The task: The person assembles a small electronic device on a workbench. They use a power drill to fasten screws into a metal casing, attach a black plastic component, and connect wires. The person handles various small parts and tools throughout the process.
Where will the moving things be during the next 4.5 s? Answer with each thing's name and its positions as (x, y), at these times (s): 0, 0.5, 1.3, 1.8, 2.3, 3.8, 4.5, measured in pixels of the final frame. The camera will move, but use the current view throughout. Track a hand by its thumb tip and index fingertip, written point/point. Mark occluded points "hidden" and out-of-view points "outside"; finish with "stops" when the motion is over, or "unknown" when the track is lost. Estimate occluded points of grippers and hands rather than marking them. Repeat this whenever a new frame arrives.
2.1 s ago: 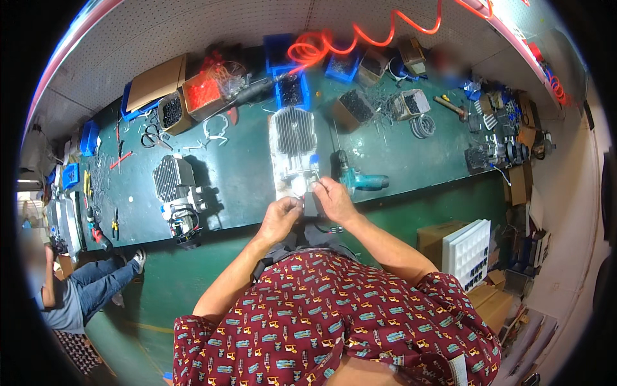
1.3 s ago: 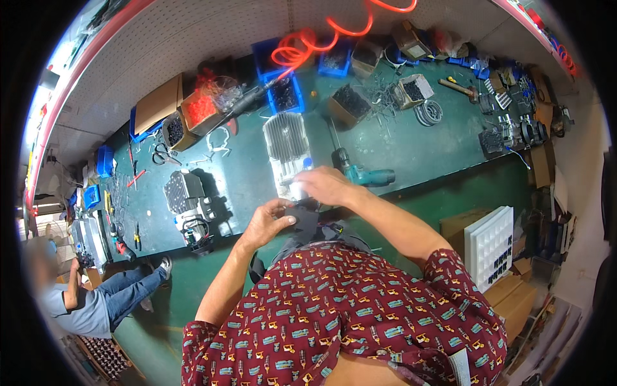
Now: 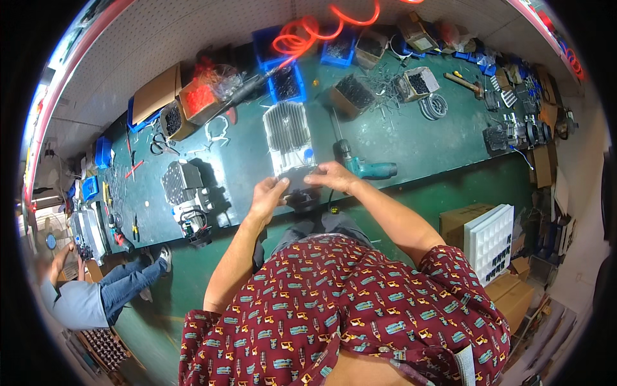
teal cordless drill: (364, 168) (364, 168) (364, 168) (364, 168) (350, 169) (251, 218) (250, 242)
left hand: (286, 179)/(286, 183) (292, 180)/(291, 183) (292, 184)/(289, 183) (291, 184)/(287, 184) (286, 180)/(283, 175) (274, 225)/(262, 217) (272, 248)/(264, 242)
right hand: (307, 181)/(311, 181) (310, 181)/(314, 179) (311, 185)/(314, 180) (333, 171)/(339, 156) (372, 180)/(368, 164) (405, 92)/(405, 89) (363, 106)/(359, 103)

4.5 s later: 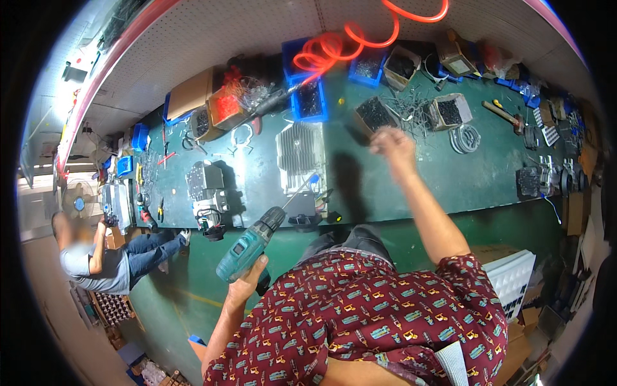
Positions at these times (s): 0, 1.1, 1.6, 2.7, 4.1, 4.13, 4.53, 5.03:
finned silver motor unit: (301, 169) (301, 169) (301, 169) (301, 169) (302, 162) (302, 162) (266, 173) (171, 196)
teal cordless drill: (247, 249) (232, 251) (229, 240) (256, 192) (420, 221) (420, 221) (407, 218) (374, 238)
small black screw: (374, 147) (313, 201) hidden hidden hidden hidden hidden hidden
left hand: (263, 259)/(259, 251) (243, 261)/(241, 249) (242, 252)/(240, 238) (255, 215)/(255, 192) (325, 155)/(283, 137) (324, 155)/(282, 136) (259, 166)/(232, 149) (156, 192)/(151, 176)
right hand: (384, 134)/(381, 130) (317, 200)/(313, 200) (311, 205)/(312, 195) (311, 211)/(308, 206) (431, 208)/(418, 213) (430, 209)/(418, 213) (416, 205)/(407, 209) (384, 224)/(378, 228)

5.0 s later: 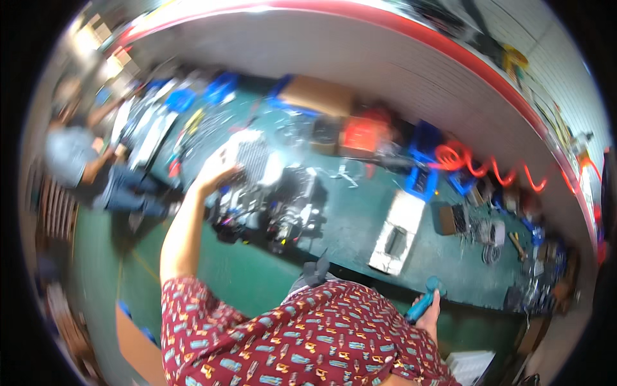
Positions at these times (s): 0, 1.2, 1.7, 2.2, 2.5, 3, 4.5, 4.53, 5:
teal cordless drill: (424, 299) (439, 308) (472, 267) (461, 275) (453, 273) (473, 276) stops
finned silver motor unit with loose lead: (523, 298) (523, 298) (523, 298) (523, 298) (523, 298) (527, 283) (439, 237) (433, 235) (400, 230)
left hand: (233, 169)/(228, 147) (252, 141)/(248, 130) (461, 281)/(452, 274) (452, 281)/(459, 272) (443, 272)/(459, 264) (480, 270)/(484, 257) (411, 242)/(411, 239) (403, 240)/(403, 238) (363, 235)/(362, 236)
right hand: (437, 290)/(427, 292) (437, 308)/(434, 306) (481, 281)/(469, 269) (498, 304)/(488, 300) (513, 301)/(500, 300) (520, 294)/(511, 288) (436, 236)/(456, 224) (429, 233)/(452, 221) (394, 223)/(427, 211)

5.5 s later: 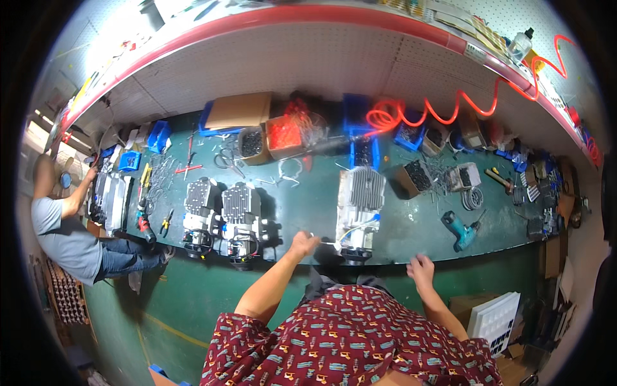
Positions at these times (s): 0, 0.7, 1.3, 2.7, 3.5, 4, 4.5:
thin gray wire piece: hidden hidden hidden (436, 184) (375, 202) (370, 204) (368, 189)
left hand: (315, 238)/(313, 236) (320, 151)/(316, 136) (299, 97)/(297, 94) (362, 175)/(361, 171) (328, 206)/(321, 194) (363, 210)/(362, 211) (360, 206)/(356, 207)
right hand: (412, 260)/(415, 256) (417, 284)/(417, 282) (435, 261)/(434, 260) (437, 187)/(439, 181) (377, 207)/(373, 200) (380, 207)/(376, 199) (378, 182)/(376, 176)

